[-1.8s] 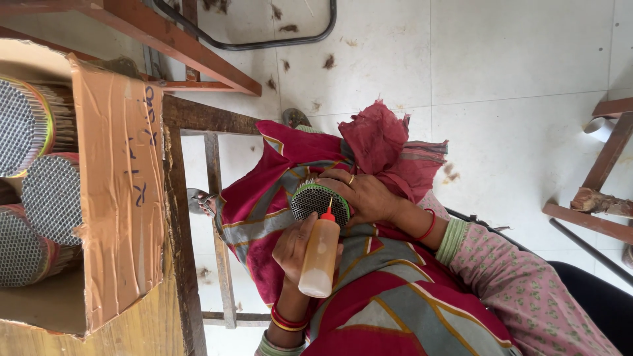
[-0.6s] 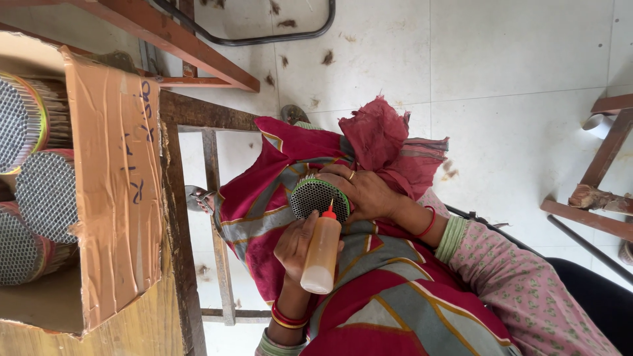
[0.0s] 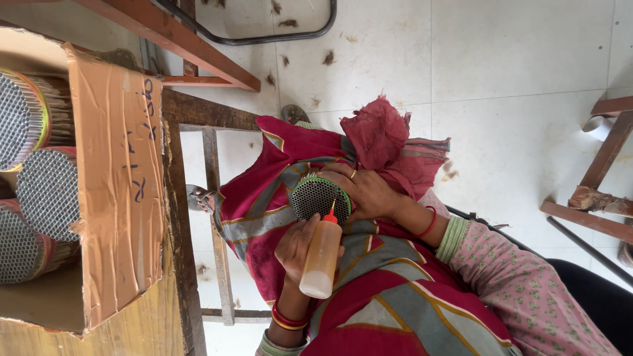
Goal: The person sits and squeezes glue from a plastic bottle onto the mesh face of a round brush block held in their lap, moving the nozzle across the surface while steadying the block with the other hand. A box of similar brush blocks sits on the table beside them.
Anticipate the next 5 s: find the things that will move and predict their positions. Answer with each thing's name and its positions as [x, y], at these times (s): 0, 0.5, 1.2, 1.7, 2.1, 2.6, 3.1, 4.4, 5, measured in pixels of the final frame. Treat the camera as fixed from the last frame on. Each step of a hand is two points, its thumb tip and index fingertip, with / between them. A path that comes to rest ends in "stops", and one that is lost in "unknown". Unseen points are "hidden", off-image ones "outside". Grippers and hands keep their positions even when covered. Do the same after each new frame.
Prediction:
plastic glue bottle with red nozzle: [321, 257] [322, 260] [324, 261] [326, 263] [326, 264] [328, 267] [329, 268] [329, 275] [316, 261]
left hand: [345, 241]/[318, 222] [346, 244]/[318, 222] [347, 245]/[316, 221] [349, 248]/[317, 221] [349, 250]/[318, 223] [350, 252]/[320, 224] [351, 254]/[322, 226] [350, 262]/[323, 231] [342, 248]/[312, 221]

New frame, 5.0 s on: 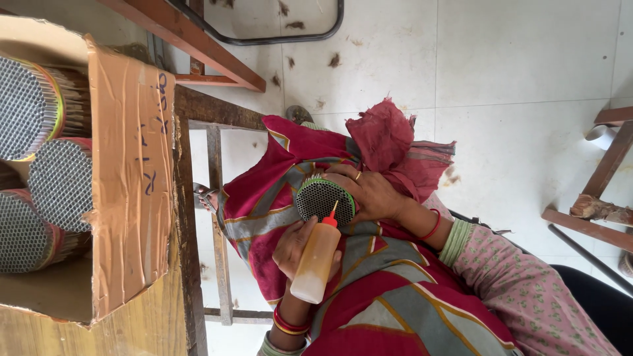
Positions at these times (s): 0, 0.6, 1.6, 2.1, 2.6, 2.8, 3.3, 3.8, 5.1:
plastic glue bottle with red nozzle: [316, 260] [322, 247] [322, 254] [322, 257] [324, 257] [326, 255] [326, 257] [328, 261] [330, 264]
left hand: [342, 248]/[313, 220] [346, 232]/[316, 210] [347, 239]/[318, 215] [348, 242]/[318, 215] [348, 243]/[319, 214] [349, 241]/[319, 213] [349, 245]/[318, 216] [350, 248]/[320, 220] [350, 250]/[322, 223]

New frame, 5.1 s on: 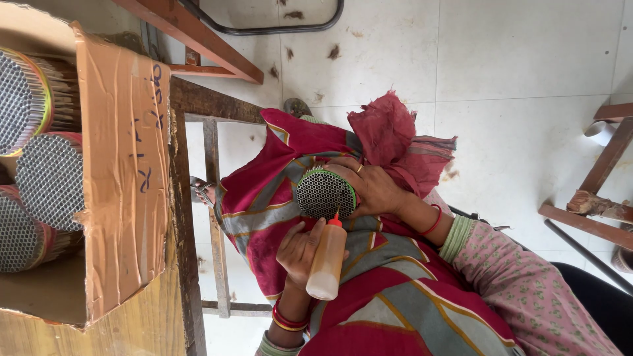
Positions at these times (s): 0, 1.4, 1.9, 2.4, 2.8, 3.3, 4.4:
plastic glue bottle with red nozzle: [327, 260] [326, 264] [328, 264] [327, 265] [327, 264] [329, 265] [337, 250]
left hand: [349, 247]/[321, 218] [348, 253]/[322, 221] [348, 253]/[323, 221] [348, 254]/[323, 223] [350, 253]/[323, 219] [351, 253]/[325, 220] [360, 239]/[332, 206]

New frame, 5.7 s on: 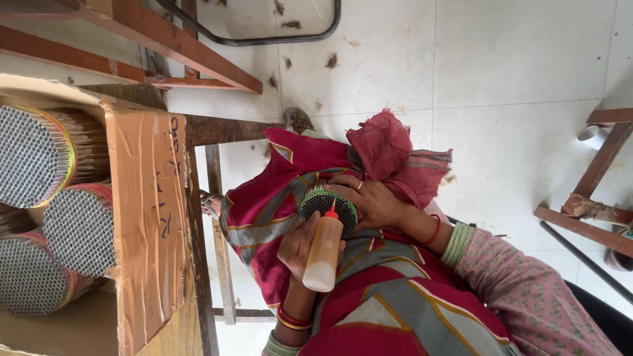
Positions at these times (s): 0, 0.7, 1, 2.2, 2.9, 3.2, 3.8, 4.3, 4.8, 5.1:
plastic glue bottle with red nozzle: [323, 252] [324, 258] [325, 257] [327, 263] [328, 269] [328, 267] [327, 268] [329, 272] stops
left hand: [345, 237]/[317, 215] [348, 245]/[315, 218] [347, 242]/[316, 217] [348, 248]/[318, 222] [349, 254]/[319, 227] [349, 253]/[318, 227] [349, 255]/[318, 230] stops

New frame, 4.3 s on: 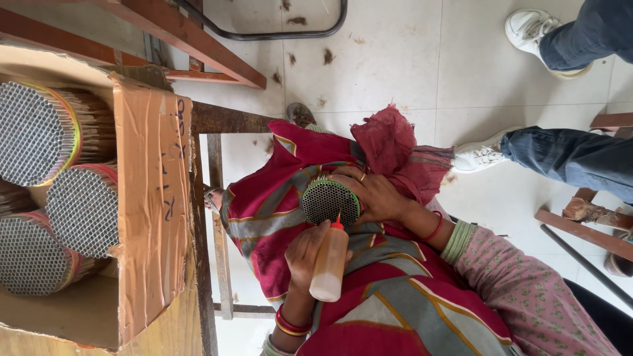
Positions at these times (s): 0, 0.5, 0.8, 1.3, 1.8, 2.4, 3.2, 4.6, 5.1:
plastic glue bottle with red nozzle: [329, 262] [330, 262] [330, 264] [329, 264] [328, 265] [327, 266] [327, 264] [319, 253] [324, 247]
left hand: [352, 247]/[326, 221] [352, 246]/[325, 220] [352, 249]/[325, 222] [352, 249]/[324, 222] [351, 250]/[325, 223] [351, 252]/[325, 224] [351, 251]/[325, 222] [345, 237]/[315, 211] [347, 231]/[320, 209]
right hand: [349, 225]/[332, 175] [348, 223]/[332, 174] [349, 223]/[333, 173] [347, 221]/[332, 170] [346, 221]/[333, 169] [346, 217]/[334, 166] [342, 215]/[333, 162] [347, 221]/[333, 172] [348, 224]/[331, 179]

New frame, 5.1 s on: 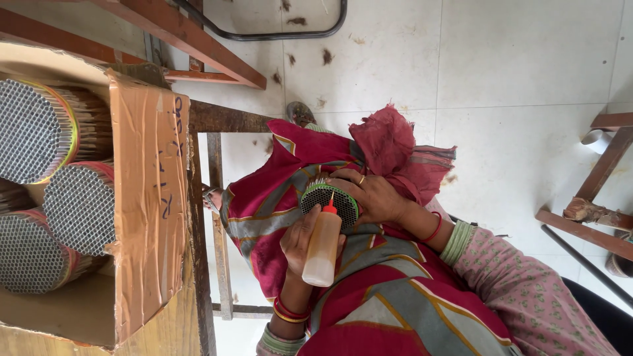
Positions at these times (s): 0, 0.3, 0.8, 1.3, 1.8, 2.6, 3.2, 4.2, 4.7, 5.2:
plastic glue bottle with red nozzle: [322, 247] [324, 250] [325, 251] [323, 252] [324, 253] [324, 255] [325, 254] [323, 258] stops
round brush block with green band: [330, 204] [331, 204] [332, 202] [330, 203] [330, 202] [330, 200] [333, 197] [332, 193] stops
left hand: [345, 232]/[319, 210] [346, 234]/[319, 211] [346, 235]/[320, 212] [346, 236]/[319, 213] [346, 238]/[320, 216] [347, 239]/[320, 216] [349, 241]/[322, 217] [348, 246]/[320, 217] stops
right hand: [346, 225]/[330, 180] [348, 227]/[331, 180] [348, 227]/[332, 179] [346, 227]/[331, 178] [347, 227]/[331, 178] [346, 223]/[331, 174] [346, 221]/[333, 171] [346, 218]/[334, 166] stops

